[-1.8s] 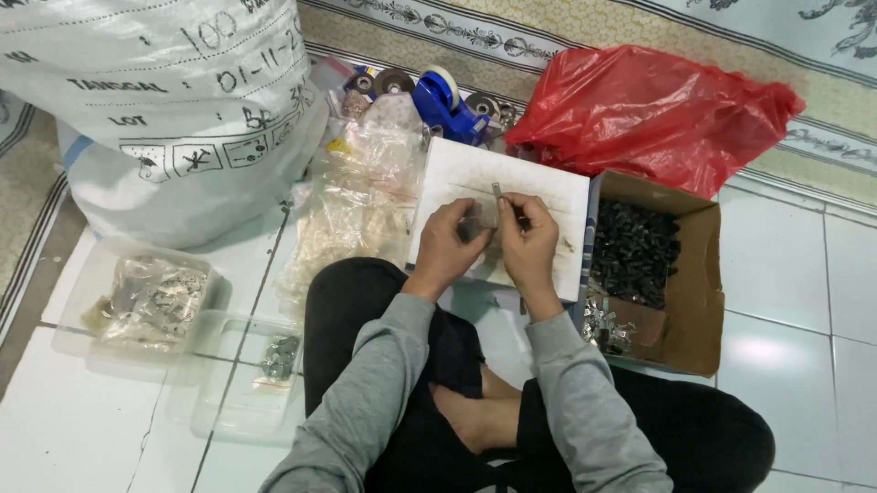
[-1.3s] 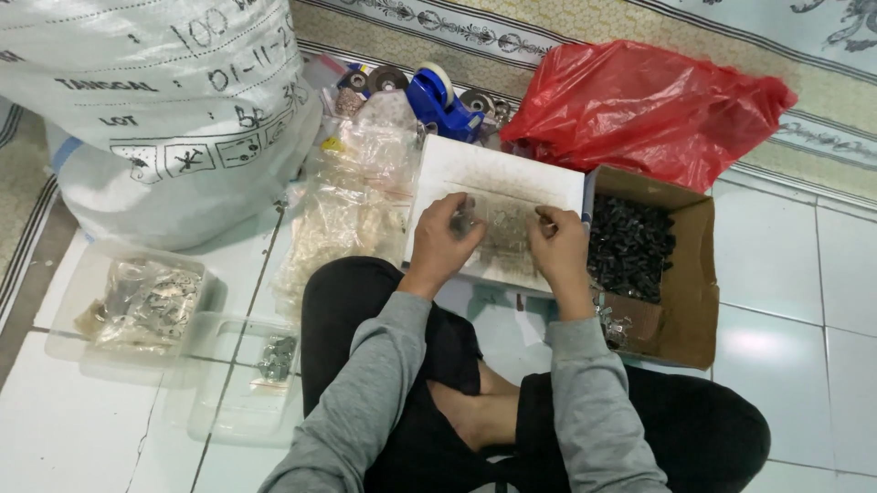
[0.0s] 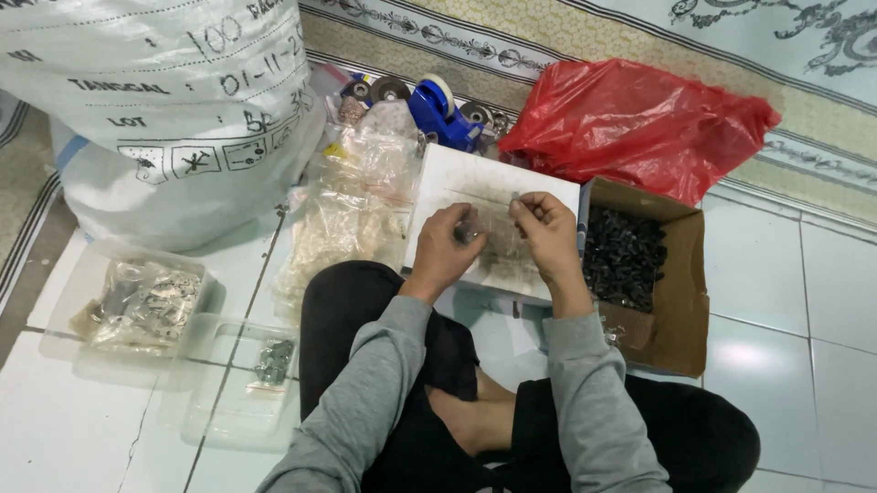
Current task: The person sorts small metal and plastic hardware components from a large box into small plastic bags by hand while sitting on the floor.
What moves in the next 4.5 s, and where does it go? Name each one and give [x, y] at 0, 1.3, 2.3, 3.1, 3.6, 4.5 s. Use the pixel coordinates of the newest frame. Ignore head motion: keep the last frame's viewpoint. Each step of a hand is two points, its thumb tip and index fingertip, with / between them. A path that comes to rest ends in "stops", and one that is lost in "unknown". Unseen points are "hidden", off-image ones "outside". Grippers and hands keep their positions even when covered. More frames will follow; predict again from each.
small clear bag of metal clips: [467, 229] [495, 245] [478, 250] [486, 250] [484, 251] [491, 251]
left hand: [486, 237]/[474, 213] [492, 236]/[493, 230] [460, 247]/[459, 216] [471, 266]/[477, 232] [475, 276]/[480, 238] [494, 248]/[481, 232]
right hand: [515, 206]/[518, 204] [509, 237]/[509, 233] [479, 268]/[484, 234] [483, 267]/[493, 233] [484, 275]/[482, 232] [505, 250]/[511, 244]

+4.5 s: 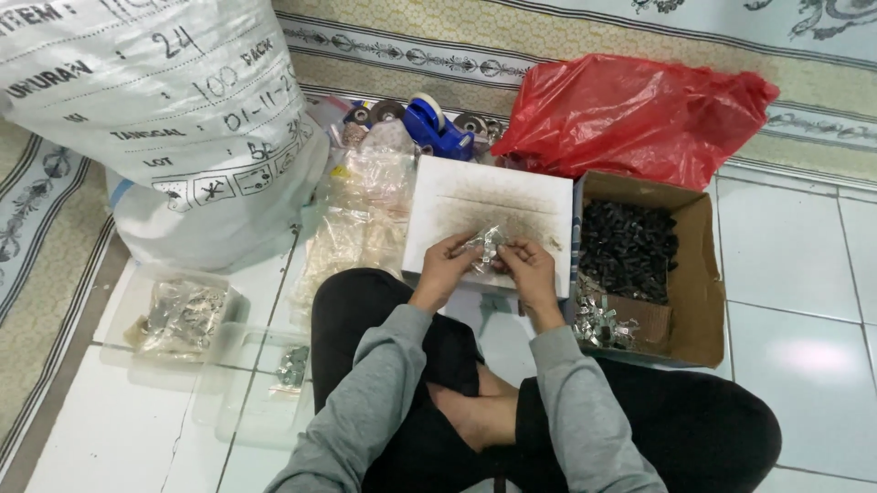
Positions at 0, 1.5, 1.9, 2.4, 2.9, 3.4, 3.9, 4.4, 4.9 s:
small clear bag of metal clips: [485, 249] [280, 363] [287, 368] [296, 374] stops
bunch of silver metal clips: hidden hidden hidden hidden hidden [617, 280] [625, 288] [631, 294] [632, 278]
left hand: [485, 246]/[475, 233] [278, 371]/[269, 354] [283, 353]/[268, 338] [430, 292]/[424, 271] [592, 326]/[599, 322] [610, 278]/[616, 275] [615, 287]/[623, 283] [630, 287]/[631, 285] [633, 281]/[636, 272]
right hand: [499, 248]/[505, 241] [320, 317]/[313, 304] [335, 336]/[322, 319] [511, 321]/[517, 311] [591, 316]/[595, 299] [583, 303]/[579, 298] [602, 308]/[601, 303] [636, 307]/[629, 303] [633, 292]/[637, 291]

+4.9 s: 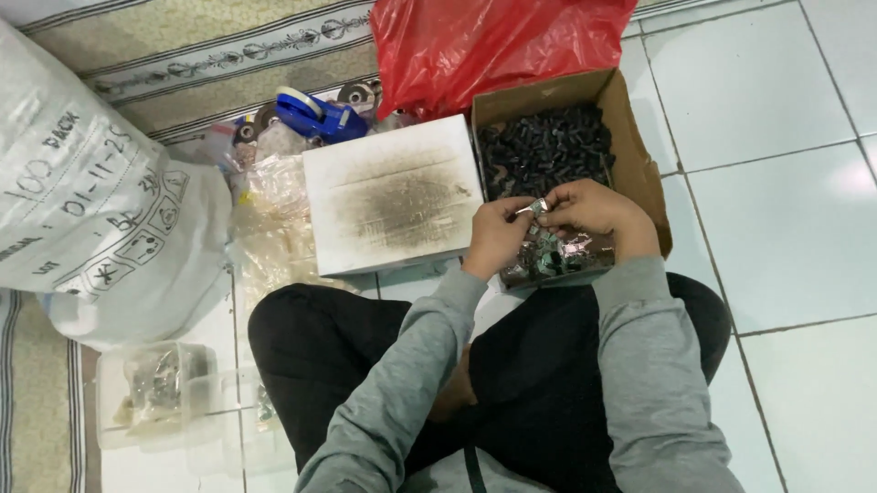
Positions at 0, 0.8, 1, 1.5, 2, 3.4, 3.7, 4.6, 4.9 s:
bunch of silver metal clips: [534, 208] [542, 223] [544, 222] [538, 222] [537, 229] [520, 224] [516, 220] [419, 202] [396, 199]
left hand: [534, 213]/[538, 200] [544, 221]/[547, 221] [541, 222]/[546, 221] [537, 231]/[541, 225] [536, 232]/[540, 228] [517, 221]/[521, 218] [513, 221]/[516, 217] [407, 200]/[412, 194] [370, 202]/[377, 183]
right hand: [537, 224]/[546, 219] [554, 239]/[547, 230] [559, 241]/[550, 231] [553, 239]/[548, 224] [563, 244]/[563, 240] [530, 238]/[525, 219] [545, 236]/[539, 227] [422, 197]/[425, 184] [404, 192]/[399, 183]

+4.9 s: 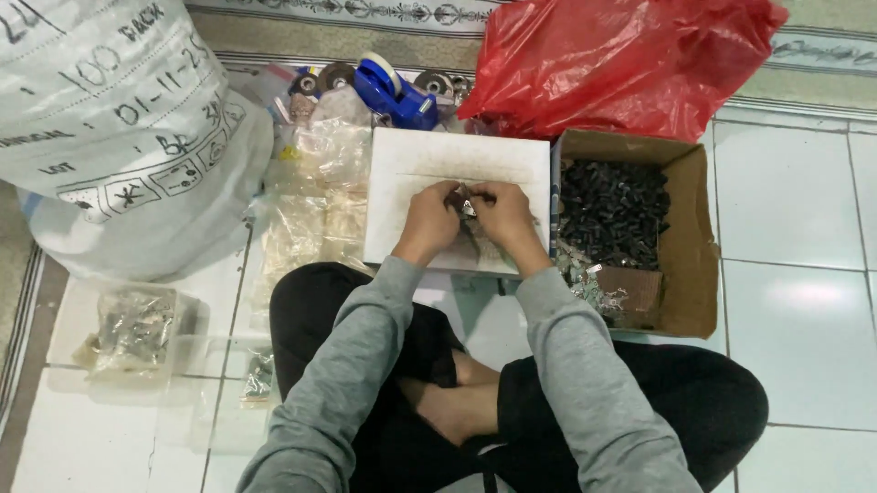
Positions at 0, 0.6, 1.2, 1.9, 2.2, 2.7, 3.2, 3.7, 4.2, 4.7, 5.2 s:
bunch of silver metal clips: hidden hidden hidden [551, 246] [586, 254] [609, 268] [600, 263] [591, 257] [615, 259] [602, 255] [481, 200]
left hand: [449, 204]/[457, 185] [445, 206]/[455, 185] [555, 281]/[567, 279] [570, 252]/[580, 250] [592, 245]/[595, 236] [625, 265]/[613, 264] [598, 259]/[596, 255] [599, 263]/[596, 255] [615, 258]/[617, 256] [607, 257]/[611, 250] [468, 203]/[474, 198]
right hand: [473, 201]/[469, 189] [573, 223]/[567, 209] [569, 266]/[566, 242] [563, 267]/[560, 242] [598, 275]/[593, 265] [622, 269]/[614, 264] [614, 268]/[608, 262] [572, 277]/[570, 274] [632, 271]/[629, 265] [606, 258]/[610, 251] [481, 209]/[481, 199]

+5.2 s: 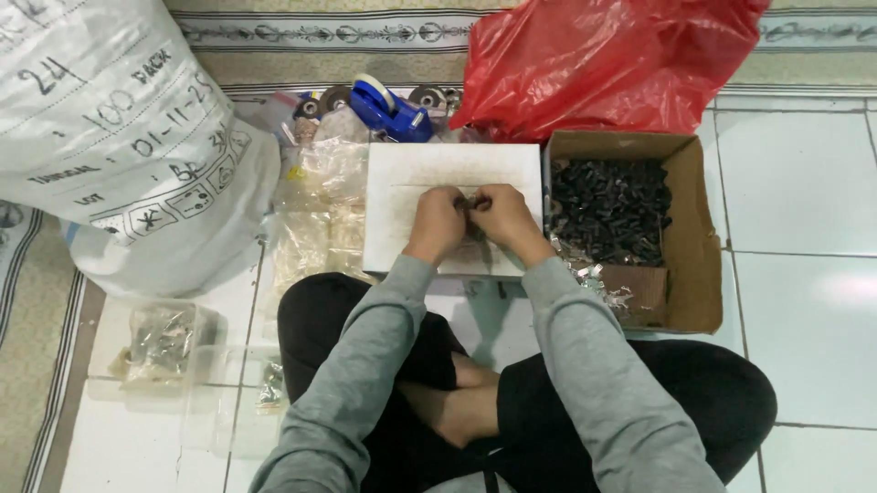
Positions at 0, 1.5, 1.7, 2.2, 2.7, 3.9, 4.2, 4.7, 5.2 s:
bunch of silver metal clips: [470, 204] [458, 218] stops
bunch of silver metal clips: hidden hidden hidden [595, 263] [585, 264] [603, 271] [597, 262] [463, 215] [449, 212]
left hand: [455, 207]/[461, 202] [576, 289]/[574, 285] [575, 287]/[573, 289] [588, 269]/[588, 271] [578, 272]/[581, 273] [592, 268]/[595, 260] [585, 262]/[584, 254] [452, 212]/[453, 203] [420, 201]/[423, 192]
right hand: [472, 213]/[472, 203] [616, 296]/[614, 286] [617, 284]/[619, 287] [601, 296]/[603, 286] [602, 289]/[601, 279] [618, 280]/[623, 278] [619, 267]/[625, 266] [473, 215]/[480, 212] [467, 212]/[474, 208]

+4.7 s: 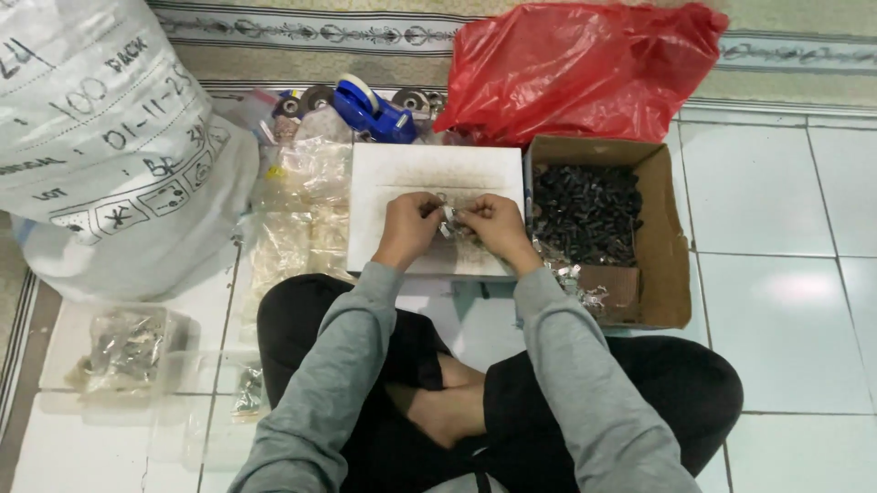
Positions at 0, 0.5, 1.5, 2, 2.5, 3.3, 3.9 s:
small empty clear plastic bag: hidden hidden hidden hidden hidden [318, 197] [448, 260]
small dark hardware piece: hidden hidden [555, 289] [462, 258] [469, 256] [471, 258] [477, 275]
left hand: [439, 211]/[439, 203] [407, 200]/[409, 192] [460, 236]/[455, 222] [293, 233]/[283, 222] [314, 232]/[310, 229] [324, 195]/[324, 194] [444, 263]/[449, 252]
right hand: [458, 215]/[464, 212] [452, 212]/[459, 209] [553, 298]/[551, 285] [451, 260]/[456, 254] [456, 257]/[459, 255] [459, 259]/[460, 255] [448, 267]/[453, 255]

